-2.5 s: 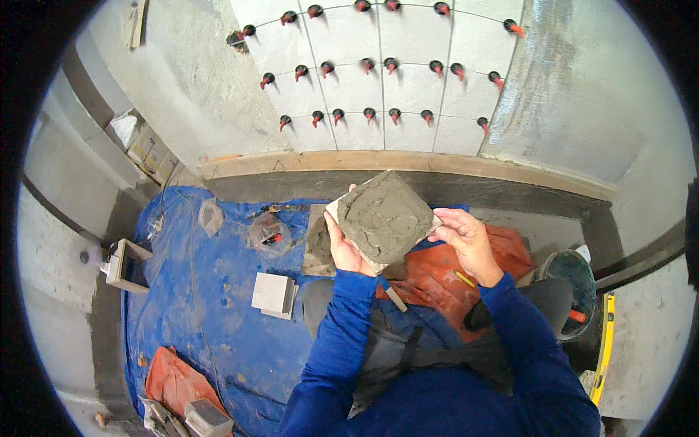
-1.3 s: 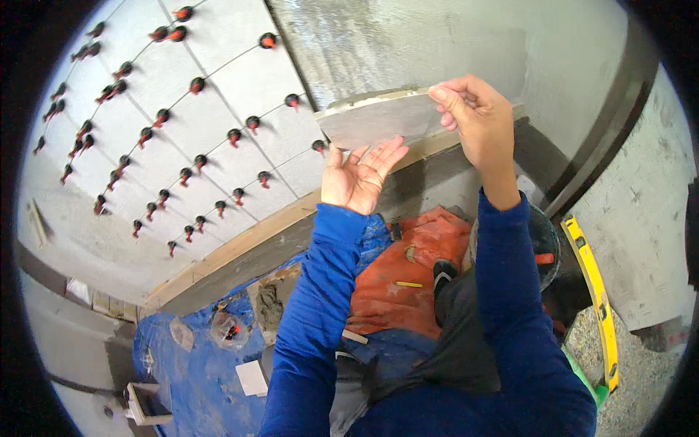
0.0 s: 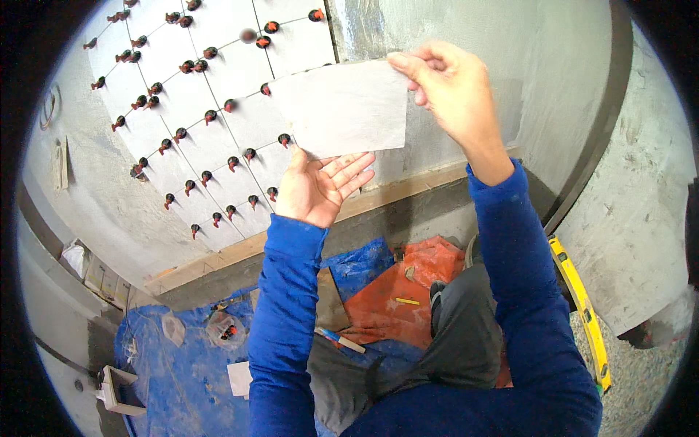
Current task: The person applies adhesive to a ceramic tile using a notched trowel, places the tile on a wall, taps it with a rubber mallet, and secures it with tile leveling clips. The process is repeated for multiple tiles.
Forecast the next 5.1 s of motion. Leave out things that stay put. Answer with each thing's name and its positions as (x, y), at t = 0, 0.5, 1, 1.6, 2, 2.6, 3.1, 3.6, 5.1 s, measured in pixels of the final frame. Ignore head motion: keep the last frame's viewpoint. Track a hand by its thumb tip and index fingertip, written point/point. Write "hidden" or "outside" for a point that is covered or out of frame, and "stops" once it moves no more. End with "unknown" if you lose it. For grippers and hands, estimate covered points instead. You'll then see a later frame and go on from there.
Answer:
light grey ceramic tile: (341, 108) (306, 116) (335, 106) (392, 89) (407, 130) (404, 174) (376, 202) (342, 202) (345, 219)
left hand: (295, 143)/(346, 152) (269, 155)/(335, 153) (280, 129)/(332, 138) (324, 87)/(357, 116) (362, 147)/(424, 167) (356, 180)/(401, 170) (326, 211)/(369, 195) (313, 224)/(343, 203) (318, 241)/(343, 219)
right hand: (390, 62)/(400, 69) (332, 49)/(354, 52) (393, 66)/(403, 75) (455, 82)/(450, 87) (400, 81)/(416, 73) (397, 154)/(407, 142) (421, 163)/(422, 157) (381, 191)/(379, 180) (372, 203)/(372, 194)

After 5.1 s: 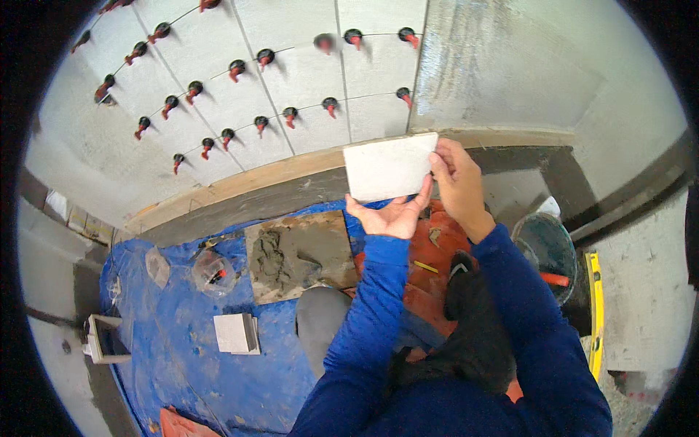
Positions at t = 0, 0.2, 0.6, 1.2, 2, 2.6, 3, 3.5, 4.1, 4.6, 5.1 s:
light grey ceramic tile: (390, 167) (383, 167) (382, 155) (427, 129) (453, 125) (438, 127) (432, 125) (433, 122) (425, 120) (425, 114) (425, 112)
left hand: (347, 190)/(384, 166) (340, 190)/(386, 167) (321, 170)/(367, 157) (382, 117)/(387, 124) (429, 111)/(421, 121) (403, 140)/(406, 140) (399, 137)/(400, 135) (403, 135)/(404, 133) (404, 145)/(404, 143) (346, 214)/(347, 208) (325, 217)/(327, 213)
right hand: (433, 157)/(435, 144) (430, 159)/(432, 146) (437, 153)/(440, 139) (484, 127)/(483, 124) (482, 103)/(486, 119) (472, 105)/(473, 121) (466, 108)/(466, 120) (465, 105)/(465, 119) (458, 95)/(463, 111) (429, 110)/(463, 105) (422, 113)/(464, 106)

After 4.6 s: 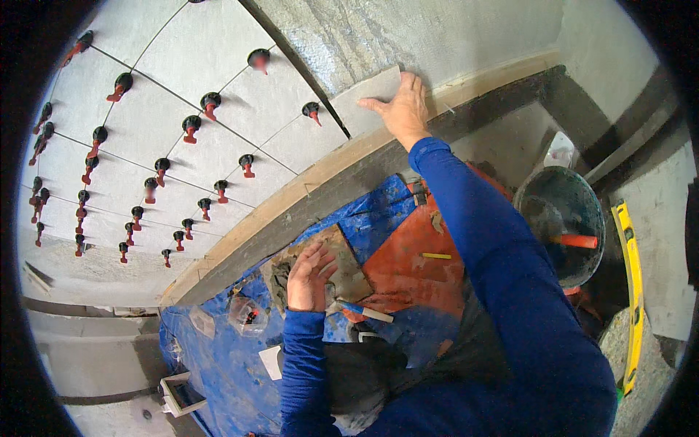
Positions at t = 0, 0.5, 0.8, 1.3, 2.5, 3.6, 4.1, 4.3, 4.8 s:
left hand: (311, 255)/(317, 243) (294, 264)/(300, 253) (297, 259)/(305, 247) (297, 260)/(306, 247) (303, 252)/(311, 242) (351, 130)/(346, 153) (347, 122)/(346, 151) (347, 124)/(344, 152) (361, 238)/(357, 235)
right hand: (363, 100)/(402, 75) (358, 107)/(404, 75) (357, 121)/(406, 75) (353, 124)/(406, 75) (377, 121)/(412, 100) (388, 110)/(412, 109) (377, 96)/(406, 94) (376, 95)/(403, 93) (426, 64)/(433, 64)

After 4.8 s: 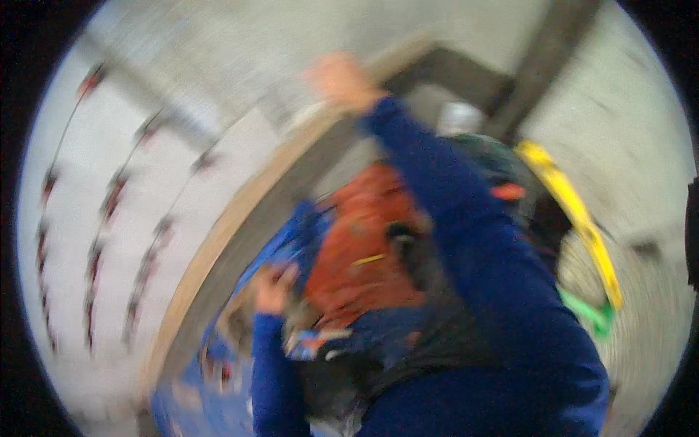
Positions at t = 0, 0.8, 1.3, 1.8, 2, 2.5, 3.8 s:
green rubber mallet: (585, 311) (585, 291) (606, 257) (311, 183) (296, 184) (287, 182) (275, 178)
left hand: (287, 267)/(283, 266) (297, 275)/(286, 275) (284, 276)/(274, 273) (252, 194)/(251, 166) (244, 192)/(242, 164) (250, 193)/(241, 177) (242, 168)/(259, 189)
right hand: (293, 86)/(301, 83) (577, 291)/(586, 282) (573, 207)/(583, 197) (300, 197)/(299, 201) (291, 204)/(295, 195) (285, 200)/(290, 187) (285, 195)/(284, 181)

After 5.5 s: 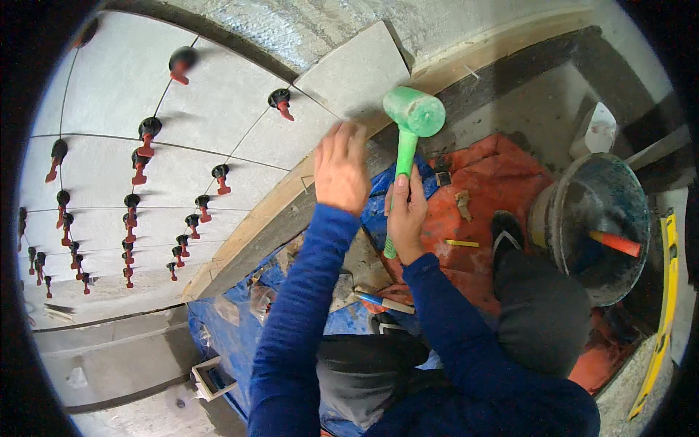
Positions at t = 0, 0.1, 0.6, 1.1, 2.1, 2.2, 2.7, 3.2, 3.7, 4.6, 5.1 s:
green rubber mallet: (405, 158) (412, 151) (407, 138) (408, 130) (427, 148) (425, 143) (404, 133) (413, 151) (391, 152) (378, 153) (382, 150)
left hand: (364, 149)/(354, 135) (365, 141)/(359, 117) (356, 150)/(352, 123) (361, 151)/(354, 124) (366, 145)/(359, 109) (363, 142)/(357, 107) (374, 139)/(357, 106) (357, 158)/(349, 129) (365, 238)/(351, 220) (364, 236)/(351, 214) (342, 159)/(339, 172)
right hand: (401, 177)/(402, 161) (405, 173)/(406, 157) (401, 161)/(404, 141) (408, 149)/(408, 130) (422, 161)/(417, 150) (422, 159)/(414, 147) (402, 149)/(404, 130) (408, 169)/(407, 155) (384, 173)/(394, 159) (378, 173)/(385, 156) (383, 170)/(388, 154)

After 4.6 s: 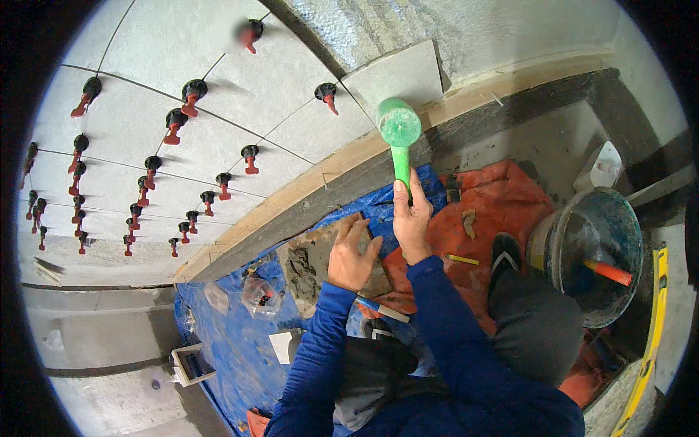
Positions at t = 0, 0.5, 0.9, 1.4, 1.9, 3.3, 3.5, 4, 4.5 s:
green rubber mallet: (401, 165) (405, 163) (434, 149) (436, 143) (419, 162) (418, 172) (416, 168) (466, 247) (460, 249)
left hand: (376, 242)/(366, 219) (366, 165)/(359, 178) (370, 102)/(385, 130) (369, 103)/(388, 130) (365, 109)/(383, 133) (331, 246)/(335, 246) (326, 248)/(329, 248) (295, 256)/(302, 255) (278, 260)/(277, 258)
right hand: (398, 184)/(406, 169) (404, 181)/(409, 167) (429, 171)/(427, 156) (431, 164)/(433, 146) (416, 180)/(420, 166) (415, 186)/(420, 175) (413, 178)/(415, 165) (460, 235)/(460, 241) (451, 248)/(457, 246)

